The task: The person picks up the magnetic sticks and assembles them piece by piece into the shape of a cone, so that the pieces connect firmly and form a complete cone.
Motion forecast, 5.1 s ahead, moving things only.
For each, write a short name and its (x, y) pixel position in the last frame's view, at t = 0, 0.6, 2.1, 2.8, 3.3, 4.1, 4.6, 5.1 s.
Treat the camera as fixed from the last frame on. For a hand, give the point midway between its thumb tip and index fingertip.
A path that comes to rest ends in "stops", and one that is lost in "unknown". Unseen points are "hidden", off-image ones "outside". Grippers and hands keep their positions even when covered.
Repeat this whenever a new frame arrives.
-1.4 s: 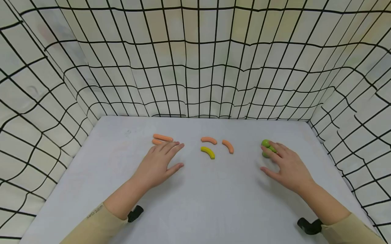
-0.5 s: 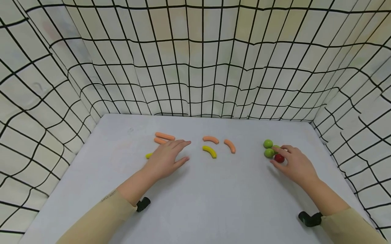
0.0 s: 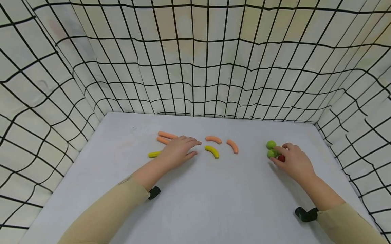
yellow curved magnetic stick: (213, 150) (213, 150) (214, 154) (209, 158) (207, 161) stops
green magnetic ball: (271, 154) (271, 154) (271, 154) (265, 155) (248, 158) (225, 160) (218, 161) (217, 161)
left hand: (192, 148) (205, 148) (207, 154) (201, 158) (200, 161) stops
right hand: (265, 155) (265, 154) (265, 154) (258, 156) (241, 159) (218, 161) (211, 162) (210, 162)

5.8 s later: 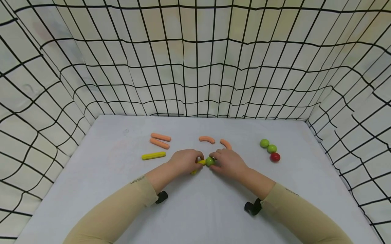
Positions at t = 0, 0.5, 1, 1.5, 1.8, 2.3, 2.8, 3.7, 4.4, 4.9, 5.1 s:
yellow curved magnetic stick: (199, 164) (199, 165) (198, 166) (198, 166) (198, 167) (198, 167) (198, 167) (199, 168) (198, 169) (199, 171) (199, 174)
orange curved magnetic stick: (227, 144) (227, 144) (227, 144) (227, 144) (226, 144) (226, 143) (226, 144) (223, 156) (221, 160) stops
right hand: (203, 162) (206, 157) (218, 146) (221, 144) (218, 143) (217, 143) (217, 145) (215, 157) (213, 161) (212, 161) (211, 159)

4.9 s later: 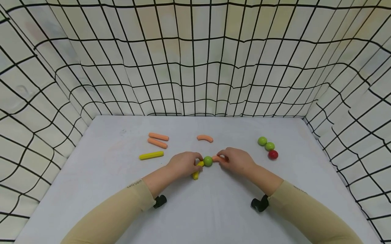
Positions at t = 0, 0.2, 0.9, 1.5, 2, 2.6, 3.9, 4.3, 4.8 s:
yellow curved magnetic stick: (197, 170) (197, 173) (200, 177) (200, 177) (202, 181) (208, 186) stops
green magnetic ball: (208, 161) (207, 161) (205, 163) (206, 162) (205, 165) (205, 169) stops
orange curved magnetic stick: (218, 159) (217, 158) (214, 156) (216, 156) (214, 157) (211, 157) stops
left hand: (195, 165) (194, 166) (193, 165) (201, 160) (199, 165) (198, 169) (200, 156) (202, 155) (203, 158)
right hand: (210, 159) (209, 158) (207, 156) (215, 157) (212, 157) (208, 157) (231, 143) (250, 138) (254, 138)

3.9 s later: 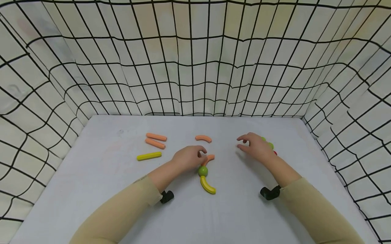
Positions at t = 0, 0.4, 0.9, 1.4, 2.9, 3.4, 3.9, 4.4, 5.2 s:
green magnetic ball: (263, 138) (263, 138) (263, 138) (261, 141) (233, 153) (221, 157) (218, 158) (218, 158) (213, 159)
right hand: (230, 144) (249, 138) (253, 138) (251, 140) (223, 152) (212, 157) (209, 158) stops

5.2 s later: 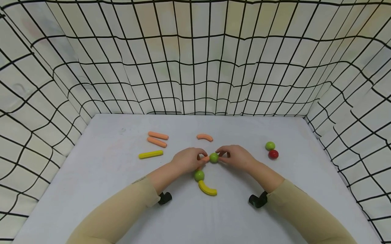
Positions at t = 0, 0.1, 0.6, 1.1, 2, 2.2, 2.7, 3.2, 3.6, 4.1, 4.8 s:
orange curved magnetic stick: (203, 161) (202, 161) (197, 163) (197, 164) (195, 169) stops
green magnetic ball: (214, 158) (212, 158) (207, 157) stops
orange curved magnetic stick: (205, 137) (205, 137) (205, 137) (205, 137) (205, 137) (204, 136) (207, 137) (213, 141) (218, 146) (220, 154) (217, 156)
right hand: (209, 157) (208, 157) (202, 155) (203, 153) (201, 137) (199, 137) (199, 136) (205, 141) (209, 146) (213, 155) (209, 157)

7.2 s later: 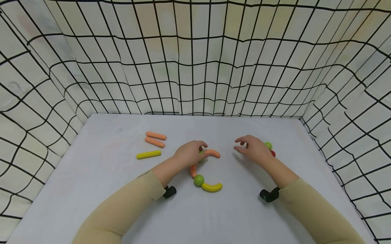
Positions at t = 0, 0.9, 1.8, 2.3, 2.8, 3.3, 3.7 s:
green magnetic ball: (268, 146) (268, 146) (266, 145) (260, 143) (246, 146) (231, 155) (226, 157)
right hand: (227, 145) (258, 142) (256, 144) (250, 141) (236, 146) (221, 154) (216, 157)

